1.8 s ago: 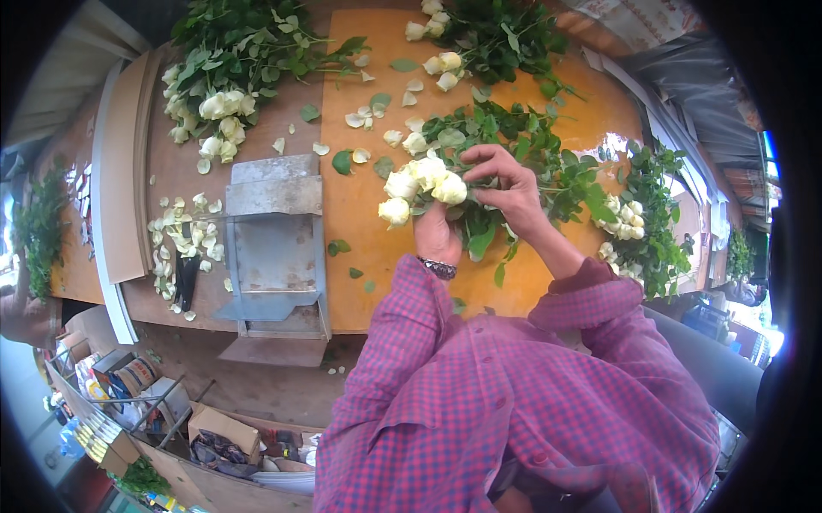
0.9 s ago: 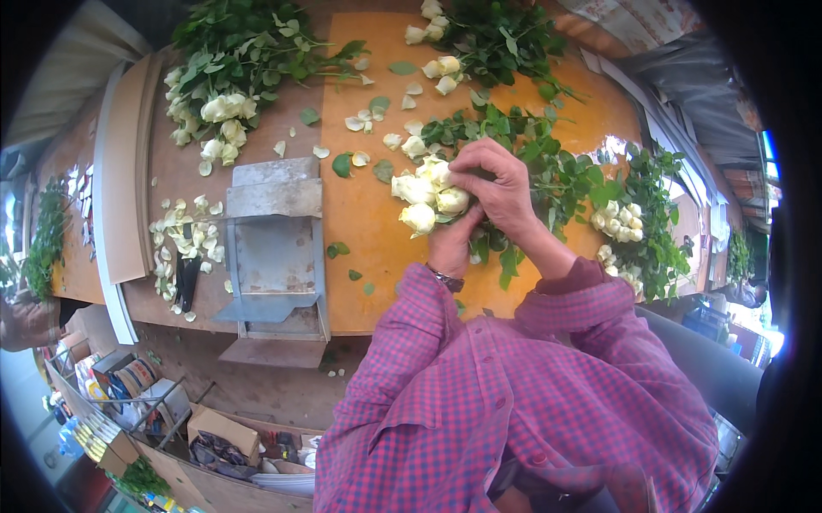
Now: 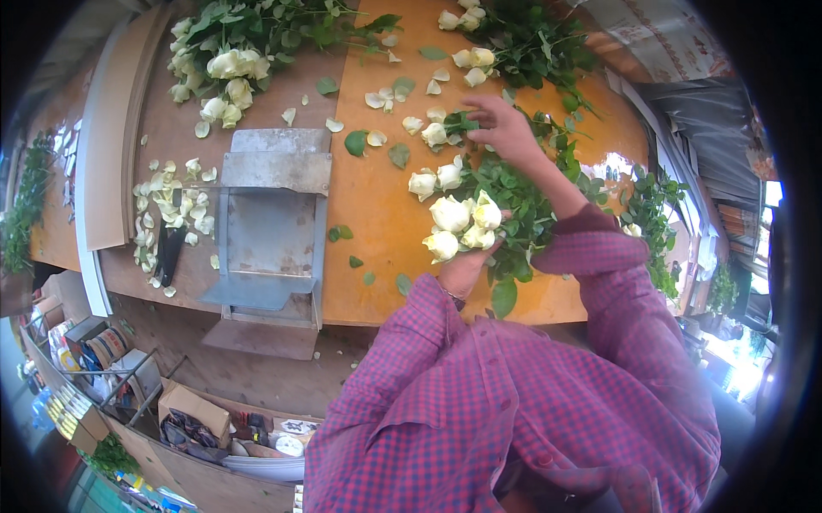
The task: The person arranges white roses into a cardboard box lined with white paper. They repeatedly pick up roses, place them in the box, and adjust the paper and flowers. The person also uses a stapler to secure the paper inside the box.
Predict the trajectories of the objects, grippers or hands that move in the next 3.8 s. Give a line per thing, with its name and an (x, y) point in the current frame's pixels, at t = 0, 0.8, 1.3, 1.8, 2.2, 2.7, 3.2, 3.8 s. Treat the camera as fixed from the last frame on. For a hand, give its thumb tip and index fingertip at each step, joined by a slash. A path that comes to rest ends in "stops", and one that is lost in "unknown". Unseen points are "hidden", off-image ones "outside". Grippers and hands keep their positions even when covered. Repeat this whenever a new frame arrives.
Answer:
large bunch of white roses: (488, 228) (493, 195) (530, 170) (544, 178) (566, 186) (746, 203) (613, 90) (523, 15)
left hand: (503, 239)/(506, 214) (497, 206)/(489, 189) (564, 232)/(540, 185) (534, 193)/(529, 166) (514, 193)/(516, 172) (479, 188)/(484, 180) (475, 203)/(483, 184) (482, 215)/(489, 192)
right hand: (472, 136)/(464, 103) (506, 201)/(502, 166) (535, 186)/(539, 150) (552, 190)/(560, 159) (581, 191)/(589, 169) unknown

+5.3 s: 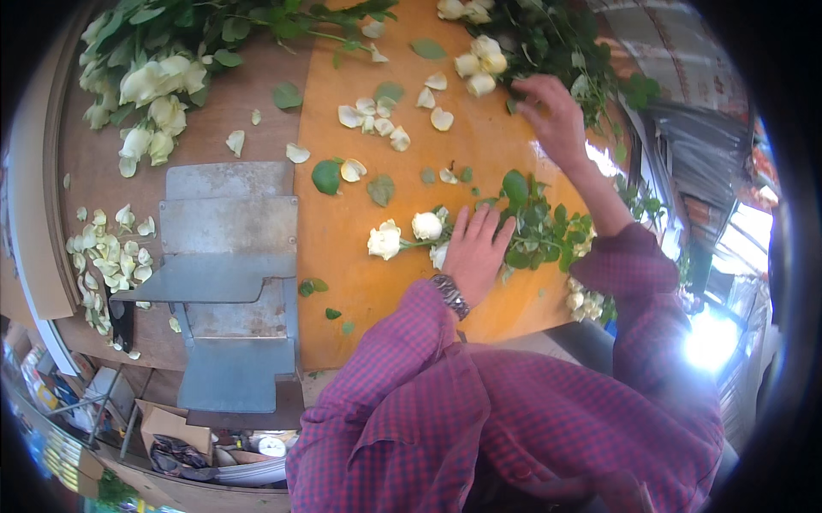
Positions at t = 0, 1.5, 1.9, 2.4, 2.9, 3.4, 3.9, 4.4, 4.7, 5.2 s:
small bunch of white roses: (478, 231) (479, 230) (465, 239) (467, 240) (446, 240) (562, 328) (614, 351) (657, 376) (681, 343) (607, 87)
left hand: (499, 250)/(507, 219) (448, 275)/(467, 248) (410, 265)/(406, 242) (404, 266)/(404, 258) (418, 251)/(413, 227) (503, 349)/(526, 333) (515, 354)/(538, 329) (428, 338)/(437, 309) (427, 308)/(436, 269) (406, 274)/(404, 241)
right hand: (522, 112)/(517, 84) (463, 223)/(453, 199) (462, 245)/(457, 217) (450, 221)/(461, 195) (426, 245)/(425, 217) (541, 321)/(559, 308) (604, 335)/(618, 311) (619, 358)/(645, 344) (644, 326)/(672, 312) (589, 86)/(587, 83)

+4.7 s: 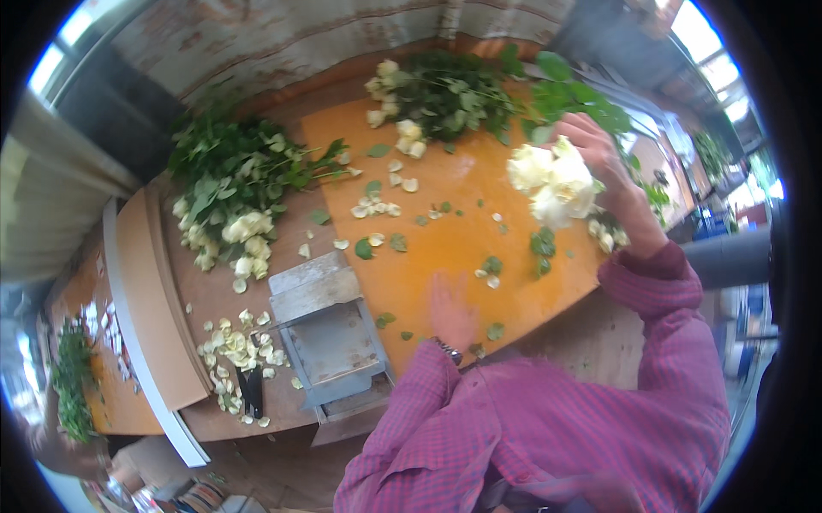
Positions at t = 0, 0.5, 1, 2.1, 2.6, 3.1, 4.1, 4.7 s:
small bunch of white roses: (563, 164) (469, 91) (458, 124) (458, 133) stops
loose petals and leaves: (375, 208) (375, 208) (375, 208) (406, 228) (445, 278) hidden hidden hidden
left hand: (474, 307)/(461, 274) (454, 297)/(440, 274) (454, 300)/(440, 278) (381, 200)/(359, 179) (446, 291)/(425, 265) (423, 447)/(429, 417) (212, 390)/(190, 363) (198, 388)/(192, 373)
right hand: (551, 186)/(552, 160) (466, 99)/(463, 98) (459, 132)/(455, 132) (425, 238)/(422, 201) (442, 279)/(426, 258) (491, 397)/(488, 387) (469, 388)/(468, 389) (470, 354)/(464, 347)

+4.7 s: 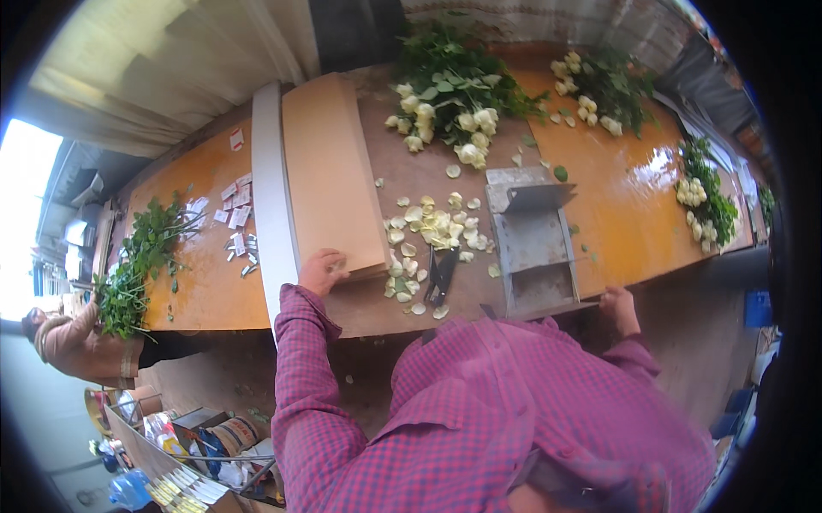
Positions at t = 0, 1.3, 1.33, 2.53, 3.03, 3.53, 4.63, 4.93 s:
brown cardboard sheet: (329, 173) (557, 224) (556, 225) (542, 224) (551, 232) stops
long white paper strip: (270, 205) (270, 205) (270, 205) (270, 205) (270, 205) (273, 233) (311, 230) (483, 83)
left hand: (347, 275)/(344, 258) (570, 307)/(585, 282) (564, 301)/(578, 272) (516, 275)/(524, 256) (468, 273)/(446, 251) (338, 318)/(304, 304) (387, 339)/(390, 303) (573, 237)/(521, 148)
right hand: (607, 292)/(602, 286) (555, 251)/(559, 237) (554, 254)/(558, 241) (564, 206)/(565, 190) (585, 232)/(586, 211) (601, 247)/(601, 229) (660, 164)/(655, 150) (622, 169)/(597, 78)

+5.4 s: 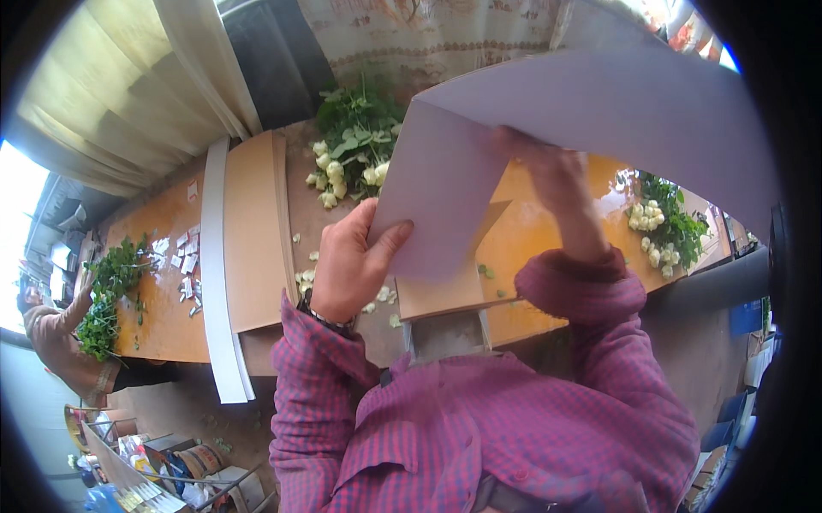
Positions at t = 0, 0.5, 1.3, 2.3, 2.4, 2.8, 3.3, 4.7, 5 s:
brown cardboard sheet: (447, 290) (447, 290) (447, 290) (463, 274) (465, 284) (462, 281) (469, 301) (444, 274) (444, 274)
long white paper strip: (539, 103) (509, 224) (484, 163) (416, 186) (418, 187) (413, 191) (422, 203) stops
left hand: (403, 228)/(396, 215) (425, 300)/(420, 301) (431, 322)/(425, 304) (438, 352)/(441, 338) (434, 347)/(437, 342) (446, 342)/(440, 340) (423, 331)/(400, 319) (422, 342)/(408, 337) (359, 329)/(373, 317)
right hand: (512, 136)/(510, 117) (515, 226)/(505, 219) (449, 233)/(443, 217) (457, 341)/(443, 322) (461, 352)/(453, 330) (451, 322)/(447, 312) (463, 289)/(469, 272) (437, 337)/(411, 289) (438, 339)/(411, 290)

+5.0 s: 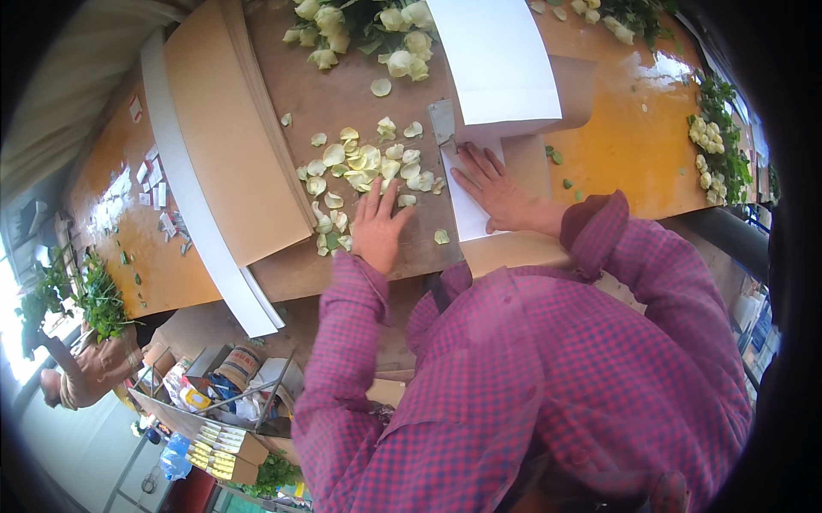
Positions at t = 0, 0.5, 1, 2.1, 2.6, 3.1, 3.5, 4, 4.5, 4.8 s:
long white paper strip: (505, 90) (505, 90) (505, 90) (505, 90) (505, 90) outside outside outside outside outside
black stapler: (374, 224) (370, 222) (385, 183) (427, 148) (395, 160) (377, 170) stops
left hand: (393, 225)/(409, 207) (364, 239)/(354, 208) (408, 198)/(399, 166) (409, 159)/(410, 151) (411, 183)/(385, 147) (521, 147)/(486, 83) (517, 134)/(506, 79) (515, 136)/(506, 82) (515, 147)/(522, 92) (511, 146)/(524, 101)
right hand: (490, 229)/(457, 170) (491, 229)/(457, 170) (492, 229)/(458, 170) (574, 183)/(567, 169) outside outside outside outside outside outside

